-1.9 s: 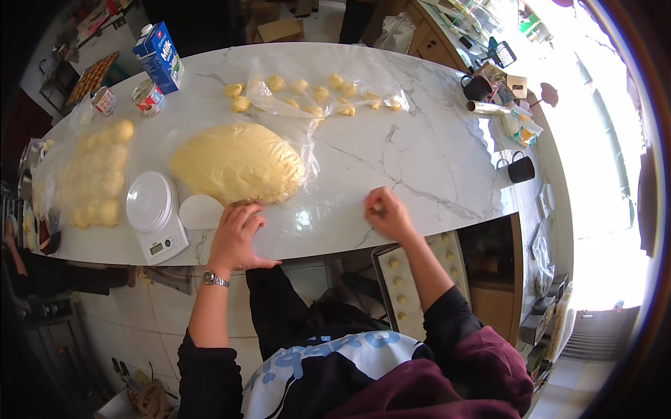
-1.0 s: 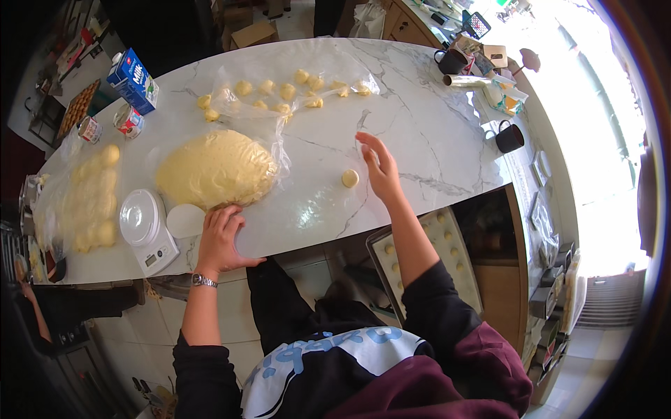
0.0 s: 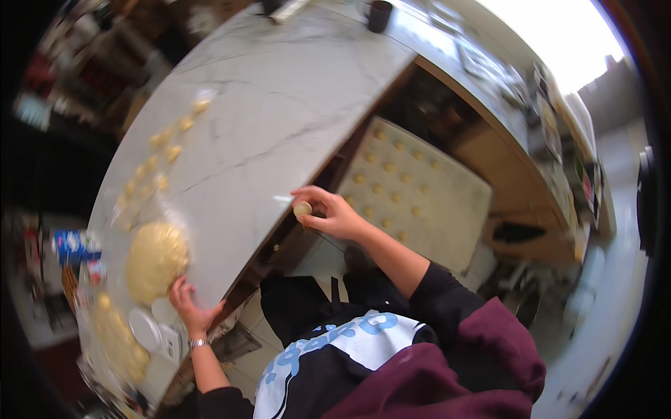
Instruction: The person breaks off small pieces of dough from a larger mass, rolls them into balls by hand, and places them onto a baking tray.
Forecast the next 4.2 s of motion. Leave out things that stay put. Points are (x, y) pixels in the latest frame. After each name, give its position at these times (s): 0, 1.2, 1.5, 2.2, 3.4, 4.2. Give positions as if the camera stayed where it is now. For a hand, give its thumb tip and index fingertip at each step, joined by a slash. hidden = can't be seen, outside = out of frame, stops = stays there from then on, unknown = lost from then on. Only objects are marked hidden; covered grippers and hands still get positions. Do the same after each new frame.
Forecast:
small yellow dough ball: (303, 211) (417, 239) (417, 239) (417, 239) hidden hidden
left hand: (221, 300)/(192, 290) (216, 300)/(189, 292) (225, 307)/(196, 300) (227, 315)/(197, 303) (229, 296)/(203, 291) (234, 294)/(206, 293)
right hand: (305, 219)/(297, 196) (346, 244)/(346, 237) (292, 253)/(286, 243) (286, 261)/(281, 250) (243, 225)/(244, 194) (225, 145)/(221, 117)

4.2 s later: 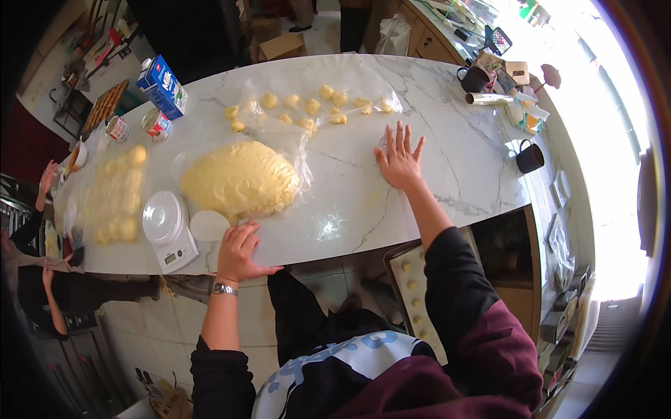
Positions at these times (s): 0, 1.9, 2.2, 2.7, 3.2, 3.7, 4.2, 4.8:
small yellow dough ball: (338, 118) (411, 213) (415, 211) (413, 174) (396, 194) (397, 199) (422, 201) (418, 198)
right hand: (372, 151)/(385, 129) (396, 212)/(401, 207) (404, 203)/(411, 202) (404, 176)/(409, 173) (394, 193)/(397, 179) (396, 198)/(403, 190) (408, 195)/(411, 191) (401, 211)/(410, 181)

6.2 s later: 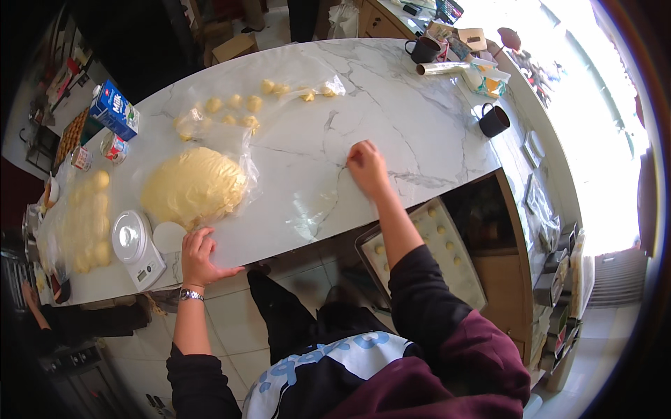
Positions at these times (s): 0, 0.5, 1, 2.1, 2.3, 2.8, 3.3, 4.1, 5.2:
small yellow dough ball: (358, 158) (381, 231) (415, 306) hidden hidden hidden hidden hidden hidden
small yellow dough ball: (308, 96) (308, 96) (308, 96) (308, 96) (308, 96) (334, 172) (346, 198) (363, 195) (368, 193)
left hand: (238, 266)/(210, 251) (223, 263)/(195, 249) (204, 256)/(174, 238) (241, 235)/(232, 221) (340, 267)/(368, 259) (249, 387)/(255, 350) (272, 241)/(281, 218) (255, 271)/(255, 251) (258, 274)/(259, 252)
right hand: (352, 167)/(353, 162) (372, 236)/(376, 214) (412, 305)/(421, 303) (329, 201)/(329, 193) (281, 151)/(281, 132) (333, 183)/(334, 167) (339, 190)/(341, 187) (352, 188)/(357, 187) (359, 185)/(365, 183)

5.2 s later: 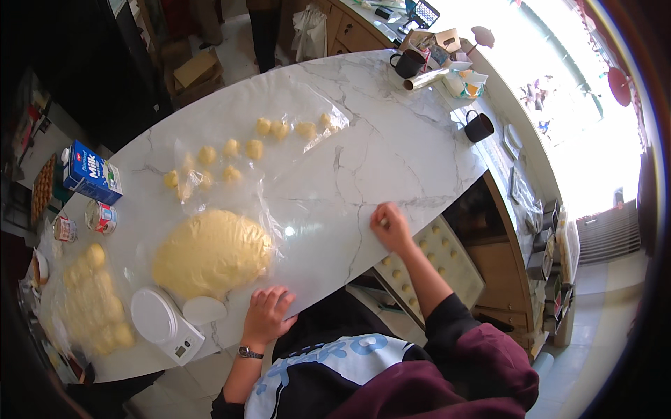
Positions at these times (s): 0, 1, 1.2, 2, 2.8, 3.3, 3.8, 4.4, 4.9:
small yellow dough ball: (384, 222) (395, 202) (367, 211) (445, 290) hidden hidden hidden hidden hidden
small yellow dough ball: (326, 122) (326, 122) (326, 122) (326, 122) (326, 122) (341, 123) (326, 218) (368, 220) (345, 189)
left hand: (293, 316)/(293, 298) (294, 315)/(293, 296) (292, 315)/(291, 297) (242, 303)/(240, 286) (273, 308)/(264, 292) (290, 314)/(273, 296) (290, 313)/(274, 292) stops
right hand: (372, 214)/(378, 212) (383, 198)/(386, 194) (363, 209)/(370, 194) (433, 289)/(437, 287) (391, 238)/(390, 228) (339, 129)/(341, 118) (322, 223)/(325, 217) (346, 217)/(352, 213) (336, 198)/(339, 192)

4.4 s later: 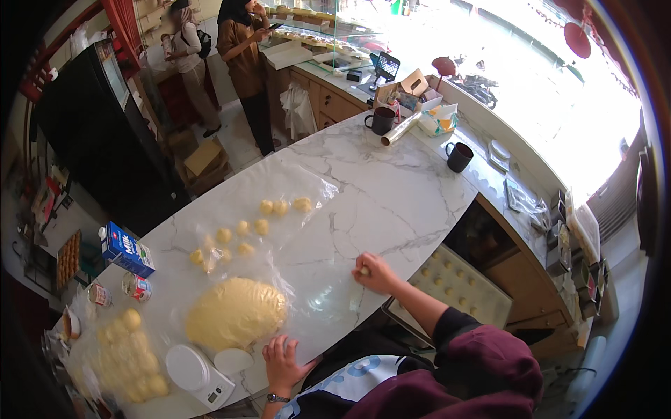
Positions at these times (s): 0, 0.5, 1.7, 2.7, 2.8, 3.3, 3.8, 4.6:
small yellow dough ball: (365, 270) (340, 249) (364, 264) (400, 281) (429, 299) (477, 293) (482, 278) (482, 278)
small yellow dough ball: (303, 204) (303, 204) (303, 204) (303, 204) (303, 204) (303, 204) (303, 204) (346, 295)
left hand: (314, 362)/(295, 343) (315, 361)/(297, 344) (316, 359)/(298, 343) (293, 363)/(274, 346) (284, 363)/(266, 347) (259, 366)/(229, 336) (282, 365)/(260, 348) (321, 362)/(298, 345)
right hand: (349, 273)/(354, 268) (337, 258)/(339, 253) (363, 250)/(370, 232) (394, 292)/(394, 274) (424, 305)/(420, 295) (469, 299)/(477, 293) (449, 276)/(452, 272) (347, 285)/(350, 274)

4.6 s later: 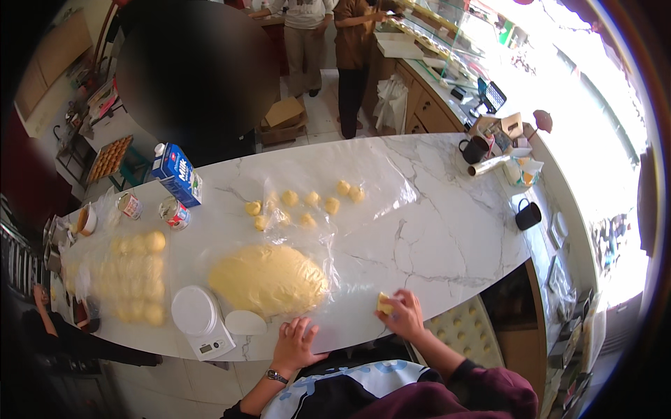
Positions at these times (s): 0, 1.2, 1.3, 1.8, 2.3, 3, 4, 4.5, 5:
small yellow dough ball: (385, 304) (396, 297) (411, 275) (398, 263) (383, 283) (411, 284) (422, 311) (437, 398) (462, 394)
left hand: (326, 354)/(315, 330) (328, 351)/(317, 326) (330, 351)/(319, 326) (331, 350)/(319, 326) (330, 351)/(318, 326) (327, 353)/(317, 328) (306, 342)/(297, 321) (287, 323)/(276, 302) (297, 335)/(286, 315)
right hand: (387, 293)/(395, 285) (391, 283)/(397, 281) (403, 265)/(408, 264) (390, 264)/(395, 260) (382, 275)/(385, 269) (401, 279)/(405, 275) (406, 315)/(412, 294) (428, 396)/(435, 395) (455, 348)/(460, 344)

